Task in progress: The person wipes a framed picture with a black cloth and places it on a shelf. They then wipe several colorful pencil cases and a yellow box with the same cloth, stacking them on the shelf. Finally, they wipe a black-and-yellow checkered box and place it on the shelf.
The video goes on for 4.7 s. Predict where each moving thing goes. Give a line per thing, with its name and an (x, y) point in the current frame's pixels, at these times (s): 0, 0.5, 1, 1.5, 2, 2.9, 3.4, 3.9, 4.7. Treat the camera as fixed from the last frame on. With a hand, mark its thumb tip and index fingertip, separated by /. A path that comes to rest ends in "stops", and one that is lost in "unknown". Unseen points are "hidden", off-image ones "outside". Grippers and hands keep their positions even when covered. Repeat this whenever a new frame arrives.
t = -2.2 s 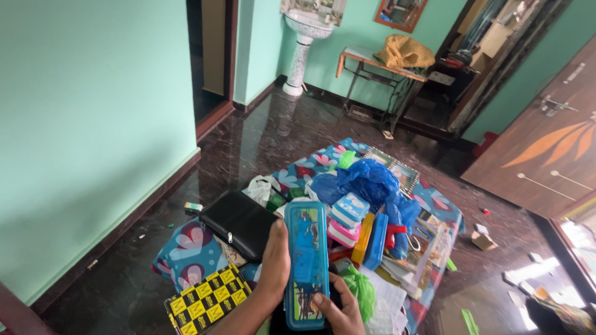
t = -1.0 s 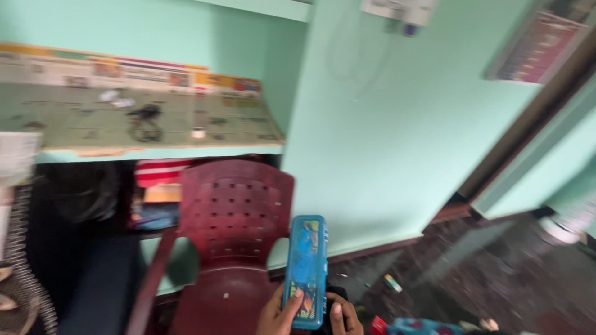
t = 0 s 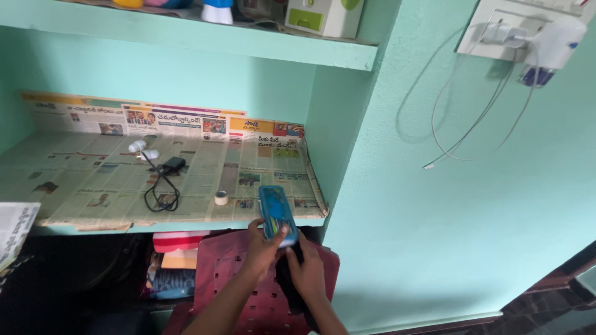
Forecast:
black cloth: (289, 277) (297, 308) outside hidden hidden hidden hidden hidden outside
left hand: (283, 227)/(266, 223) (284, 260)/(286, 265) outside unknown
right hand: (288, 249)/(299, 229) (303, 282)/(313, 274) outside unknown

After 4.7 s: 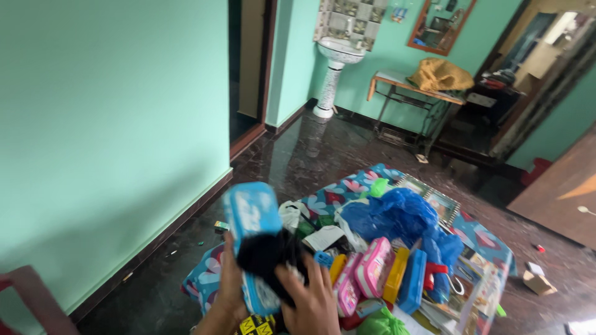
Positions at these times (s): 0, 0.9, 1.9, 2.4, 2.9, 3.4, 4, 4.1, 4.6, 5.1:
black cloth: (272, 261) (116, 226) outside outside outside (158, 313) (385, 301) (393, 299) (410, 309) (354, 236)
light blue and white pencil case: (255, 242) (63, 298) outside outside outside hidden hidden hidden hidden hidden
pink and white striped pencil case: (375, 267) (375, 267) (375, 267) (375, 267) (375, 267) (375, 267) (375, 267) (391, 248) (387, 258) (351, 213)
left hand: (227, 235)/(268, 233) (34, 281)/(74, 279) outside outside outside (150, 328)/(163, 292) (375, 273)/(374, 268) (384, 260)/(381, 255) (387, 268)/(372, 263) (327, 253)/(336, 226)
right hand: (288, 301)/(285, 273) (117, 244)/(126, 208) outside outside outside (160, 328)/(178, 277) (393, 295)/(411, 276) (405, 292)/(422, 275) (420, 308)/(442, 293) (340, 270)/(345, 227)

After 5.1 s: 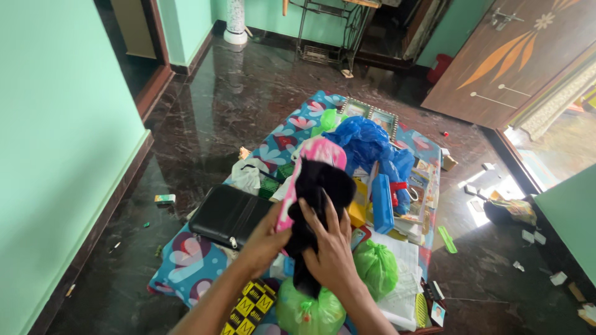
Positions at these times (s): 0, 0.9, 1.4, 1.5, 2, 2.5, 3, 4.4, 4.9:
black cloth: (319, 207) (290, 248) (213, 281) (235, 246) (189, 302) (152, 301) outside outside outside
pink and white striped pencil case: (307, 177) (248, 244) (203, 237) (216, 254) (190, 236) (158, 281) outside outside outside
left hand: (293, 233)/(295, 196) (215, 286)/(222, 243) (170, 264)/(192, 235) (185, 278)/(210, 251) (155, 269)/(185, 257) (94, 303)/(145, 290) outside unknown
right hand: (312, 248)/(307, 201) (293, 231)/(300, 204) outside/(204, 300) (247, 293)/(229, 246) outside/(171, 334) (164, 317)/(169, 262) outside outside outside

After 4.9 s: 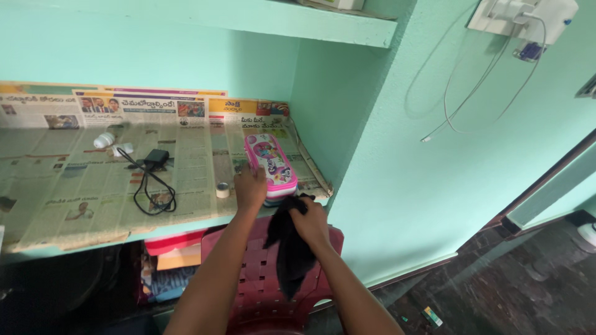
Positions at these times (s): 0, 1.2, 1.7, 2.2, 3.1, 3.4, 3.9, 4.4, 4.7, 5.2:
black cloth: (292, 242) outside outside outside outside outside outside outside outside outside
pink and white striped pencil case: (270, 164) hidden hidden hidden hidden hidden hidden hidden (282, 181) (282, 181)
left hand: (263, 166)/(253, 167) outside outside outside outside outside outside outside (430, 302)/(464, 320) outside
right hand: (292, 208)/(297, 200) outside outside outside outside outside outside outside outside outside

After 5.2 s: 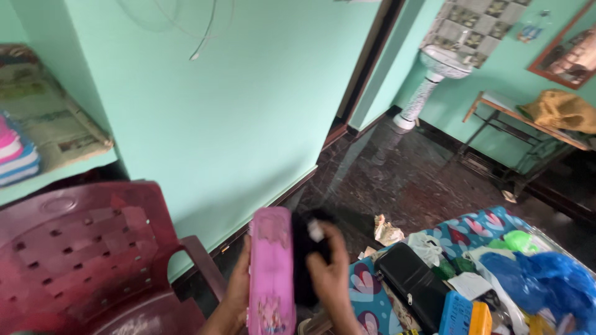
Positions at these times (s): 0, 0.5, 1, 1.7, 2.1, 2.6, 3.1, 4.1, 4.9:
black cloth: (313, 251) (264, 272) (77, 245) (83, 192) (186, 230) (391, 331) outside (470, 244) (309, 218)
slim pink pencil case: (271, 272) (179, 255) outside outside stops
yellow alphabet stencil box: (481, 319) (481, 319) (481, 319) (481, 319) (481, 319) (481, 319) outside (420, 268) (282, 236)
left hand: (247, 238)/(283, 247) (154, 232)/(188, 222) (41, 177)/outside (4, 131)/outside (184, 225)/(173, 198) (388, 290)/(397, 287) outside (406, 256)/(424, 266) (267, 230)/(286, 233)
right hand: (314, 255)/(318, 225) (252, 297)/(257, 262) (67, 185)/(82, 162) (76, 156)/(91, 130) (186, 196)/(221, 177) (395, 314)/(423, 291) outside (447, 268)/(455, 238) (300, 252)/(304, 223)

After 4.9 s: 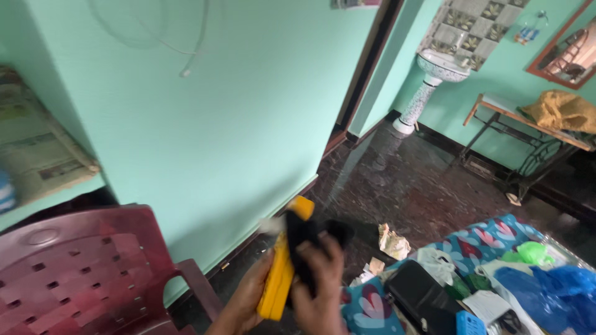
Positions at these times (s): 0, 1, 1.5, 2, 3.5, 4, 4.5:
black cloth: (312, 244) (106, 287) (13, 327) (52, 283) outside outside (401, 306)
yellow alphabet stencil box: (284, 261) (15, 255) outside outside hidden hidden hidden
blue alphabet stencil box: (470, 324) hidden hidden hidden outside (509, 326) (405, 278)
left hand: (269, 254)/(289, 255) (4, 269)/(19, 248) outside outside outside (498, 322)/(497, 321) (378, 282)/(400, 292)
right hand: (302, 281)/(306, 251) (101, 295)/(99, 258) outside/(7, 294) outside outside outside outside/(393, 321)

